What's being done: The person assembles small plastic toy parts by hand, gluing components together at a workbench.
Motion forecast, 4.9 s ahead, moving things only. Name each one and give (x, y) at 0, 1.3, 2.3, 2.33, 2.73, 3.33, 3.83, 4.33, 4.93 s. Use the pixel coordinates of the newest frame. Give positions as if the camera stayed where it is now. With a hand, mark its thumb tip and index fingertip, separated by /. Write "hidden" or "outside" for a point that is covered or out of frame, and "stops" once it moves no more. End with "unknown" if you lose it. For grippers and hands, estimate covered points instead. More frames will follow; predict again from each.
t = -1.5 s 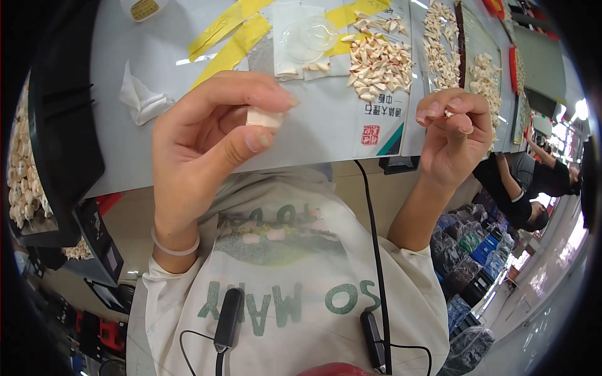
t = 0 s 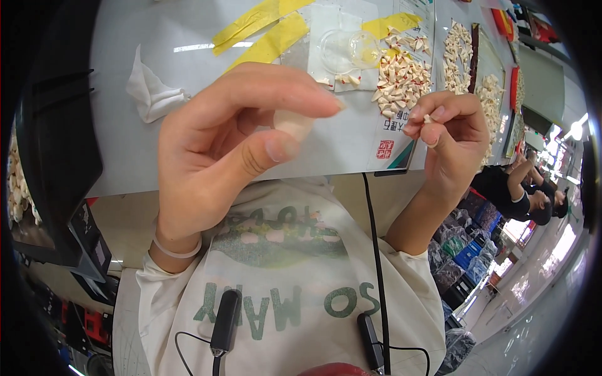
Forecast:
cream plastic doll head: (293, 124) (315, 115) (328, 141) (329, 141) (324, 129) (310, 126) (281, 118) (270, 120) (259, 139)
small pointed doll ear: (428, 119) hidden (373, 55) (370, 54) (370, 40) (390, 100) (364, 150) (375, 145) (377, 149)
left hand: (308, 157)/(306, 96) (321, 129)/(326, 113) (318, 161)/(332, 115) (318, 163)/(333, 118) (321, 157)/(328, 102) (312, 163)/(310, 98) (289, 139)/(296, 92) (291, 155)/(291, 93) (286, 178)/(278, 113)
right hand: (422, 125)/(438, 111) (451, 115)/(451, 107) (381, 47)/(385, 29) (378, 48)/(382, 29) (380, 47)/(383, 27) (377, 104)/(402, 76) (370, 177)/(390, 135) (382, 158)/(398, 129) (371, 160)/(393, 137)

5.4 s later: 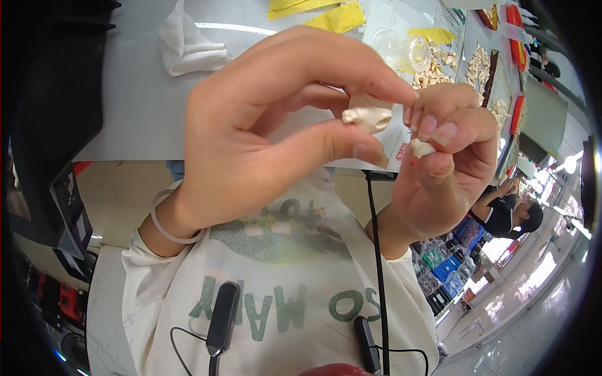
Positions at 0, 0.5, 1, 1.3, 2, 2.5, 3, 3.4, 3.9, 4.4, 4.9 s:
cream plastic doll head: (370, 114) (378, 148) (354, 132) (369, 111) (368, 90) (362, 110) (368, 101) (372, 105) (372, 106) (371, 104) (370, 117)
small pointed doll ear: (421, 149) (397, 148) (372, 133) hidden hidden hidden hidden hidden hidden hidden hidden
small pointed doll ear: hidden hidden hidden hidden (454, 77) (469, 122) (467, 126) (453, 131) (442, 127) (442, 137) (460, 122)
left hand: (381, 149)/(379, 65) (354, 163)/(370, 116) (334, 137)/(362, 111) (369, 135)/(384, 93) (380, 127)/(352, 48) (376, 163)/(356, 74) (373, 138)/(354, 51) (376, 117)/(364, 71) (376, 107)/(371, 75) (399, 140)/(383, 58) (383, 159)/(372, 74)
right hand: (433, 180)/(440, 139) (387, 152)/(417, 146) (379, 136)/(405, 123) (476, 117)/(485, 105) (465, 84)/(469, 84) (467, 131)/(481, 121) (459, 129)/(478, 121) (448, 135)/(471, 125) (443, 125)/(447, 119) (437, 138)/(447, 128) (453, 127)/(473, 121)

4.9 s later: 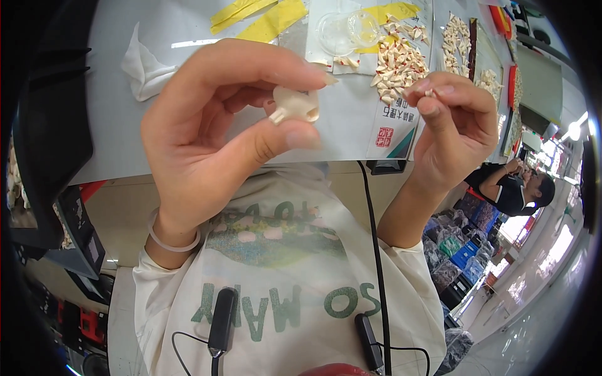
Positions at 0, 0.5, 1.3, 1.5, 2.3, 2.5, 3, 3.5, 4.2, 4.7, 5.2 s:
cream plastic doll head: (295, 104) (303, 100) (313, 93) (302, 96) (289, 81) (301, 88) (460, 99) (487, 107) hidden hidden hidden
small pointed doll ear: (429, 93) (378, 29) (379, 28) (369, 36) (312, 84) (317, 103) hidden hidden hidden hidden hidden
left hand: (314, 144)/(294, 62) (312, 129)/(299, 66) (319, 115)/(319, 60) (309, 120)/(299, 52) (299, 107)/(283, 55) (301, 113)/(274, 60) (313, 137)/(289, 82) (197, 301)/(191, 279) unknown
right hand: (422, 100)/(444, 89) (395, 30)/(404, 20) (391, 39)/(403, 26) (377, 91)/(406, 75) (303, 99)/(339, 81) (293, 112)/(332, 62) (479, 120)/(488, 107) (483, 114)/(486, 106) (463, 110)/(466, 100) (462, 104)/(463, 98) (478, 119)/(480, 113)

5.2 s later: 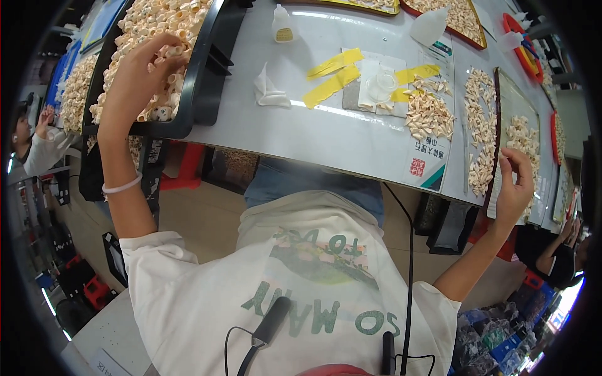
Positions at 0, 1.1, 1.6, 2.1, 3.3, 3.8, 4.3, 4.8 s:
cream plastic doll head: (165, 55) (347, 118) (344, 122) (335, 106) (335, 123) (344, 126) (349, 133) (357, 149)
small pointed doll ear: hidden (402, 81) (396, 87) (388, 83) (408, 148) (389, 151) (365, 138) (367, 144)
left hand: (173, 61)/(174, 43) (340, 136)/(347, 115) (347, 144)/(349, 115) (335, 111)/(338, 103) (337, 134)/(347, 118) (350, 142)/(348, 108) (355, 152)/(351, 115) (352, 163)/(353, 133)
right hand: (506, 158)/(507, 152) (408, 78)/(414, 70) (400, 82)/(401, 70) (395, 74)/(395, 63) (403, 150)/(414, 138) (391, 148)/(404, 144) (366, 144)/(380, 131) (360, 150)/(373, 139)

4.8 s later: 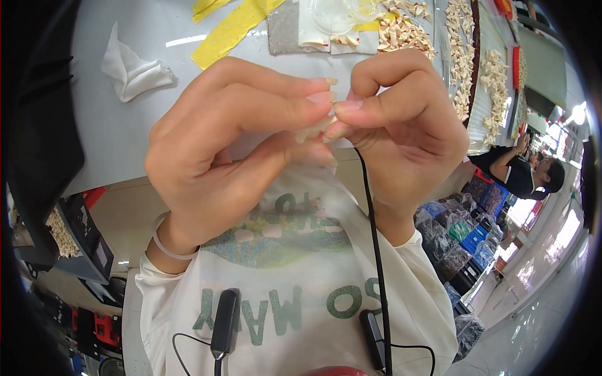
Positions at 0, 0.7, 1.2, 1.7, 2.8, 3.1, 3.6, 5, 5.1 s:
cream plastic doll head: (315, 127) (301, 103) (305, 99) (262, 80) (295, 88) (262, 68) (279, 87) (297, 91) (296, 93)
small pointed doll ear: (333, 117) (309, 98) (294, 86) (226, 66) hidden hidden hidden hidden hidden
small pointed doll ear: hidden (402, 43) (445, 48) (443, 67) (401, 11) (372, 16) (359, 12) (327, 92) (325, 94)
left hand: (308, 144)/(308, 104) (303, 120)/(310, 83) (306, 119)/(305, 75) (296, 108)/(260, 38) (297, 126)/(282, 55) (250, 100)/(272, 21) (297, 125)/(278, 37) (315, 118)/(293, 53) (313, 130)/(293, 63)
right hand: (321, 125)/(346, 108) (412, 44)/(408, 29) (451, 55)/(460, 43) (440, 70)/(438, 53) (415, 17)/(424, 2) (400, 27)/(388, 14) (386, 13)/(379, 1) (320, 109)/(355, 74) (315, 110)/(351, 82)

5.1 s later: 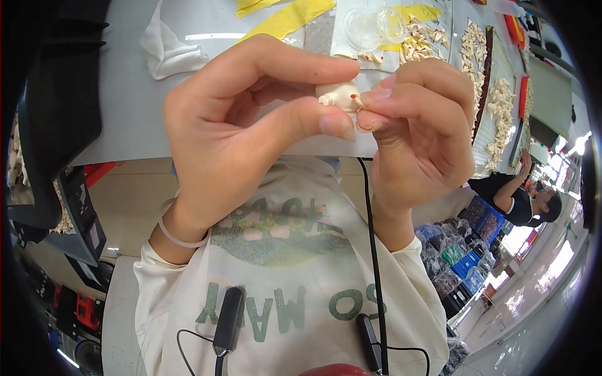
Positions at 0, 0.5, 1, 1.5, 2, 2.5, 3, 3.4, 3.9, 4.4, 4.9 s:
cream plastic doll head: (338, 96) (332, 96) (344, 99) (332, 106) (328, 105) (328, 104) (316, 108) (536, 158) (508, 106) hidden hidden
small pointed doll ear: (358, 102) (349, 104) (333, 124) (313, 128) (312, 119) (311, 115) hidden hidden hidden hidden hidden
left hand: (351, 130)/(335, 69) (342, 116)/(333, 72) (335, 105)/(318, 15) (309, 121)/(320, 26) (305, 121)/(334, 33) (305, 121)/(337, 36) (294, 128)/(328, 42) (309, 118)/(331, 39) (298, 103)/(325, 72) (303, 136)/(342, 100) unknown
right hand: (348, 115)/(383, 94) (339, 113)/(374, 100) (329, 114)/(356, 67) (341, 110)/(345, 77) (338, 106)/(341, 78) (334, 100)/(339, 75) (333, 105)/(338, 78) (540, 170)/(542, 148) (509, 107)/(508, 104) (494, 105)/(497, 95) (502, 128)/(500, 118)

